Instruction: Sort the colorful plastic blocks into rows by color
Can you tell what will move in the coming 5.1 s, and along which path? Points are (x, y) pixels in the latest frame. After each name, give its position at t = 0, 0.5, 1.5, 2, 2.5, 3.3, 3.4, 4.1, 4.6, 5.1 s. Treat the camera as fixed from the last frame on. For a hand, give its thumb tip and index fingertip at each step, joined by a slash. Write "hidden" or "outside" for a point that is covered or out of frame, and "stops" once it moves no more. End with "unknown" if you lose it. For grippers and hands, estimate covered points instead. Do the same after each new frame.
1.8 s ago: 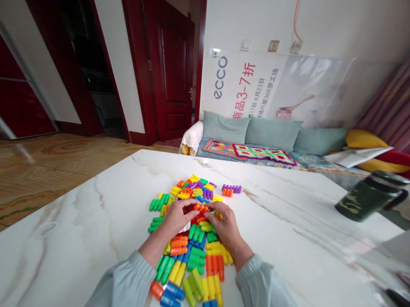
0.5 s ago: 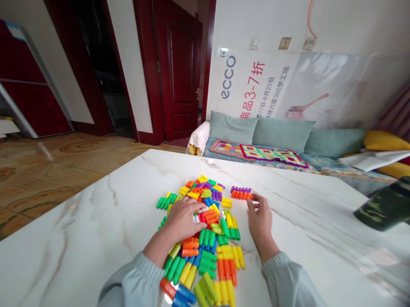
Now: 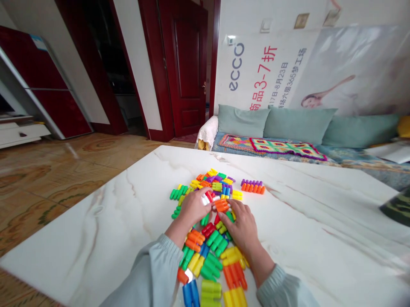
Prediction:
white plastic block: (206, 199) (196, 193) (196, 206) (196, 213) stops
orange plastic block: (222, 206) (206, 209) (207, 207) (203, 190) (208, 206) stops
left hand: (211, 204)/(212, 191) (185, 172)/(198, 168) (208, 216)/(216, 196) (209, 192)/(208, 184) (205, 186)/(206, 181) (207, 238)/(211, 226) (206, 241)/(212, 230) (197, 198)/(210, 181) (200, 188)/(206, 187) (208, 199)/(215, 191)
right hand: (221, 213)/(225, 202) (231, 205)/(231, 198) (227, 207)/(223, 203) (227, 207)/(224, 202) (229, 205)/(225, 201) (228, 205)/(223, 204) (227, 205)/(223, 204) (227, 206)/(222, 206) (228, 206)/(222, 207) (237, 200)/(232, 201)

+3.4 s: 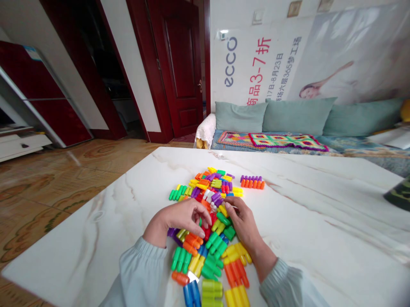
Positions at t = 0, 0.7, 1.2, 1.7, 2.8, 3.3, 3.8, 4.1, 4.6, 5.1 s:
left hand: (205, 239)/(211, 227) (195, 196)/(208, 178) (198, 186)/(204, 185) (207, 197)/(213, 188) (206, 196)/(212, 187) (200, 183)/(204, 181) (231, 177)/(232, 171) (233, 180)/(234, 175) (190, 179)/(194, 177) (191, 189)/(199, 181)
right hand: (226, 202)/(222, 201) (226, 203)/(221, 203) (226, 202)/(220, 204) (235, 196)/(231, 197) (221, 218)/(216, 207) (249, 197)/(241, 207) stops

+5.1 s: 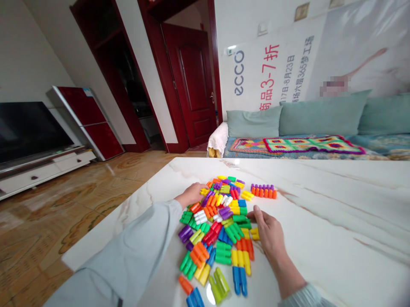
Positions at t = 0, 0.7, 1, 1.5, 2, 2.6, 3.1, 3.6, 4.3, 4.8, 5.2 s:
green plastic block: (185, 203) (185, 203) (185, 203) (185, 203) (185, 203) (185, 203) (185, 203) (185, 203) (184, 198) (188, 202) (218, 203)
orange plastic block: (210, 211) (210, 211) (210, 211) (212, 211) (206, 189) hidden hidden hidden hidden hidden hidden
left hand: (202, 198)/(210, 190) (205, 191)/(210, 188) (192, 207)/(198, 205) (207, 219)/(217, 206) (209, 194)/(213, 192) (193, 202)/(196, 200) (200, 223)/(203, 223) (182, 204)/(184, 195) (187, 194)/(191, 192) (187, 207)/(191, 198) (214, 196)/(219, 204)
right hand: (256, 205)/(248, 218) (253, 206)/(247, 218) (253, 205)/(248, 218) (253, 206)/(248, 217) (253, 206)/(248, 218) (253, 206)/(247, 218) (252, 207)/(248, 218) (253, 206)/(248, 218) (252, 206)/(247, 218) (252, 206)/(248, 218) (245, 212)/(245, 200)

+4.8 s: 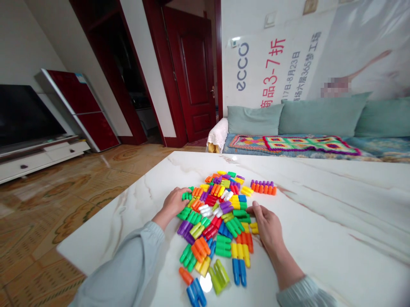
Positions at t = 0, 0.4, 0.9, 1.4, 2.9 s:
green plastic block: (187, 196) (219, 197) (197, 187) (221, 206) (257, 193)
left hand: (186, 201)/(190, 193) (216, 191)/(220, 199) (200, 188)/(201, 192) (221, 210)/(221, 200) (214, 202)/(217, 201)
right hand: (252, 202)/(247, 213) (246, 207)/(245, 196) (244, 209)/(243, 202) (233, 218)/(232, 208) (264, 196)/(263, 191)

